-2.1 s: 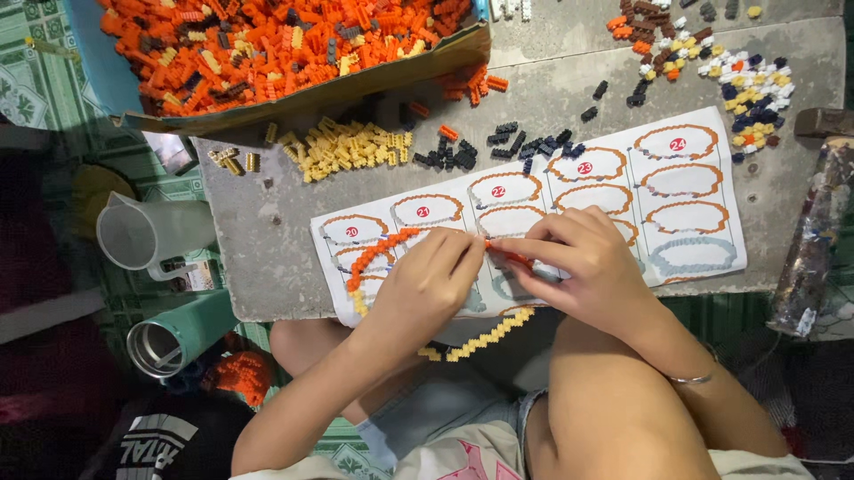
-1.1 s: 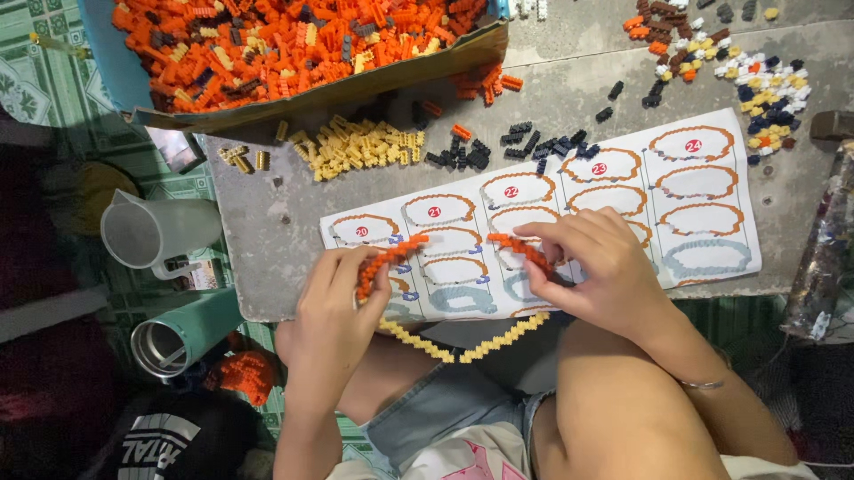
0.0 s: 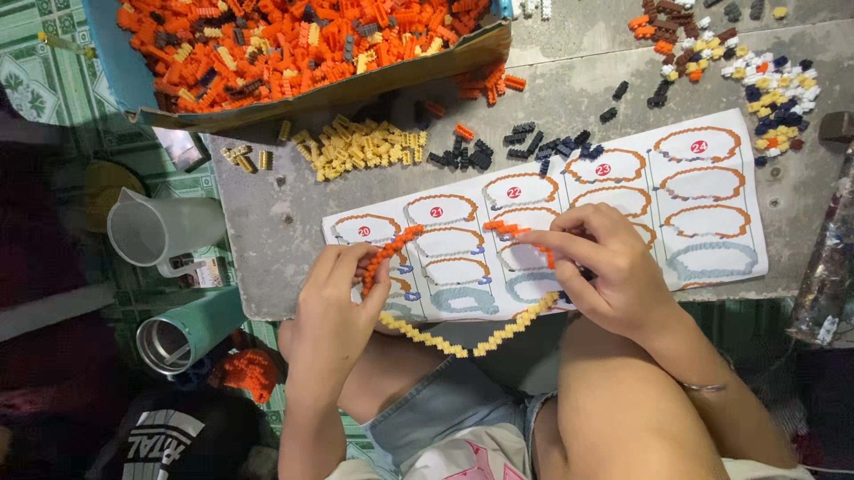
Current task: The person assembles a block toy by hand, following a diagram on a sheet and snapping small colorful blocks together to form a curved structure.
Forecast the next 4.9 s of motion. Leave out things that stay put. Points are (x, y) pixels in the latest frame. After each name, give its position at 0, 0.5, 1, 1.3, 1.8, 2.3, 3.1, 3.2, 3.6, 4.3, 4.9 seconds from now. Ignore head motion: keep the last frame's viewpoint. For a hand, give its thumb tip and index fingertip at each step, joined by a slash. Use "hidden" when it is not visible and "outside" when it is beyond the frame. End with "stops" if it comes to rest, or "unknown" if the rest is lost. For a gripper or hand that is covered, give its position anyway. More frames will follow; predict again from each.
curved orange and yellow block strip: (371, 272) (371, 271) (371, 271) (372, 271) (418, 337) stops
small orange brick: (464, 132) (464, 132) (464, 132) (464, 132) (464, 132) (463, 130) (473, 213) (474, 227) (479, 227) (489, 229) (489, 227)
left hand: (381, 264)/(374, 251) (383, 263)/(375, 248) (382, 264)/(376, 250) (388, 251)/(385, 229) (425, 164)/(440, 151) (458, 129)/(457, 146) (460, 240)/(470, 230) (461, 232)/(471, 220) (464, 230)/(480, 214) (477, 238)/(487, 228) (473, 236)/(484, 229)
right hand: (556, 247)/(528, 236) (558, 247)/(528, 235) (544, 256)/(510, 224) (536, 258)/(507, 227) (557, 240)/(538, 215) (539, 253)/(523, 226) stops

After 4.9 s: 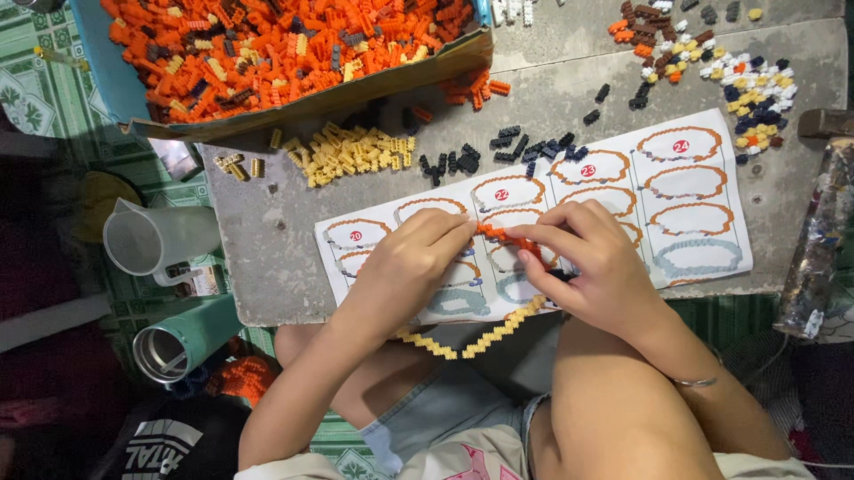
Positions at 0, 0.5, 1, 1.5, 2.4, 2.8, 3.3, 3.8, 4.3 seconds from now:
curved orange and yellow block strip: (410, 337) (410, 337) (410, 337) (410, 337) (410, 337) (369, 259) (358, 270) (382, 244) (362, 271)
left hand: (462, 236)/(473, 230) (461, 235)/(474, 227) (462, 237)/(473, 228) (461, 233)/(472, 230) (458, 240)/(476, 228) (375, 263)/(373, 236) (393, 267)/(375, 221) (399, 274)/(399, 241) (404, 268)/(436, 236)
right hand: (522, 250)/(515, 231) (522, 249)/(515, 231) (523, 250)/(514, 232) (523, 249)/(513, 230) (520, 249)/(515, 234) (524, 247)/(516, 233) (523, 244)/(521, 223) (535, 239)/(526, 224) (540, 238)/(529, 225)

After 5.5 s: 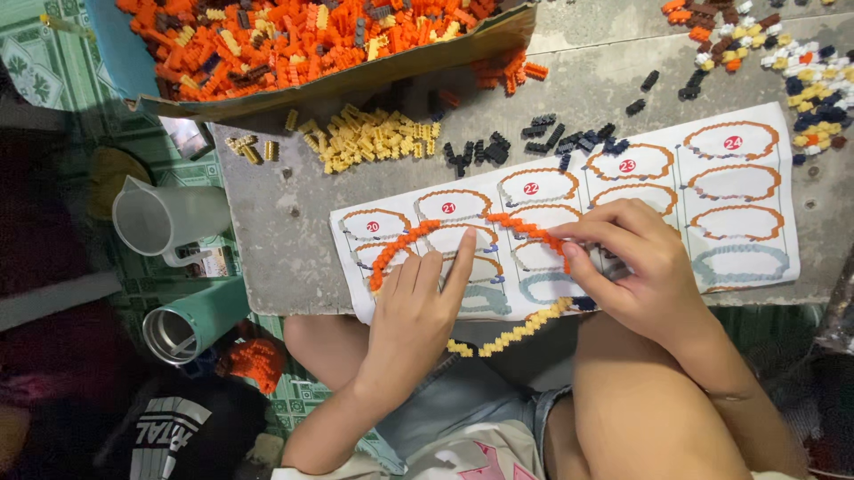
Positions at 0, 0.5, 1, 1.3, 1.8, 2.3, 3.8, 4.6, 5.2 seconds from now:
curved orange, navy and yellow block strip: (560, 248) (560, 251) (560, 252) (561, 251) (562, 252) (561, 251) (560, 260) (525, 318) (525, 318)
small orange brick: (535, 71) (535, 71) (535, 71) (535, 71) (535, 71) (535, 71) (534, 86) (433, 226) (432, 225)
left hand: (429, 278)/(469, 233) (439, 275)/(474, 235) (435, 275)/(475, 234) (443, 277)/(477, 234) (435, 279)/(476, 236) (437, 278)/(482, 236) (414, 243)/(418, 220) (408, 241)/(417, 223) (413, 242)/(415, 227)
right hand: (568, 244)/(557, 232) (566, 246)/(554, 234) (567, 243)/(555, 233) (567, 244)/(555, 232) (568, 245)/(556, 234) (567, 245)/(553, 234) (535, 91)/(543, 90) (444, 234)/(439, 226) (445, 229)/(439, 231)

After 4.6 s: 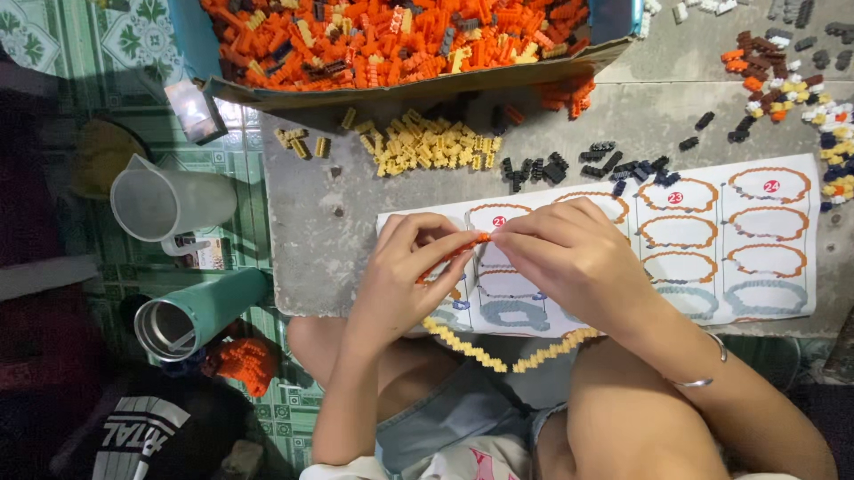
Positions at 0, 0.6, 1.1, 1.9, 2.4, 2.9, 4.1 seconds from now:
small orange brick: (514, 115) (514, 115) (514, 115) (514, 115) (514, 115) (518, 125) (508, 237)
right hand: (502, 247)/(499, 239) (504, 242)/(500, 244) (506, 238)/(504, 242) (508, 240)/(504, 247) (496, 246)/(495, 250) (522, 125)/(538, 133) (524, 239)/(519, 245)

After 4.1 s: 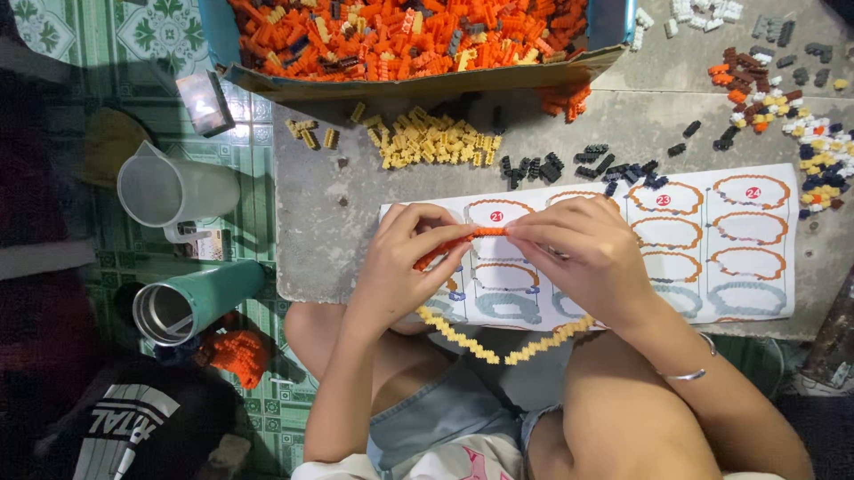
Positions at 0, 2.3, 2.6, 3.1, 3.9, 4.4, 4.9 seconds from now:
curved orange, navy and yellow block strip: (579, 325) (601, 275) (601, 275) (601, 275) (601, 275) (582, 253) (578, 253)
right hand: (519, 232)/(514, 236) outside (768, 143)/(786, 125) (759, 143)/(762, 141) (580, 222)/(580, 218) (530, 232)/(530, 229) (533, 230)/(529, 229)

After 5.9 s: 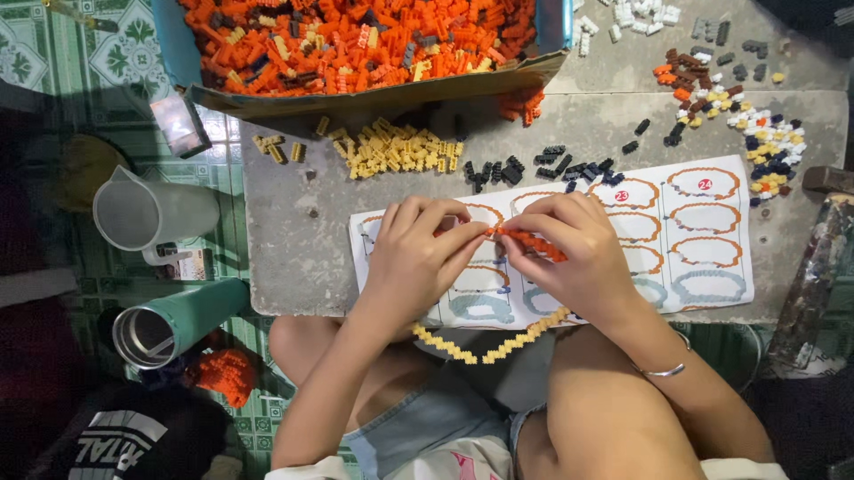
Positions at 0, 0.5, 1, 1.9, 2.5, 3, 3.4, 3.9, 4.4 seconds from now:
curved orange, navy and yellow block strip: (556, 255) (552, 255) (552, 256) (551, 255) (547, 253) (547, 253) (532, 248) (539, 325) (543, 322)
right hand: (507, 234)/(507, 226) (502, 234)/(503, 226) (502, 234)/(502, 226) (500, 234)/(502, 226) (506, 234)/(502, 227) (507, 235)/(502, 227) (509, 236)/(507, 236) (508, 238)/(512, 245) (504, 238)/(501, 238)

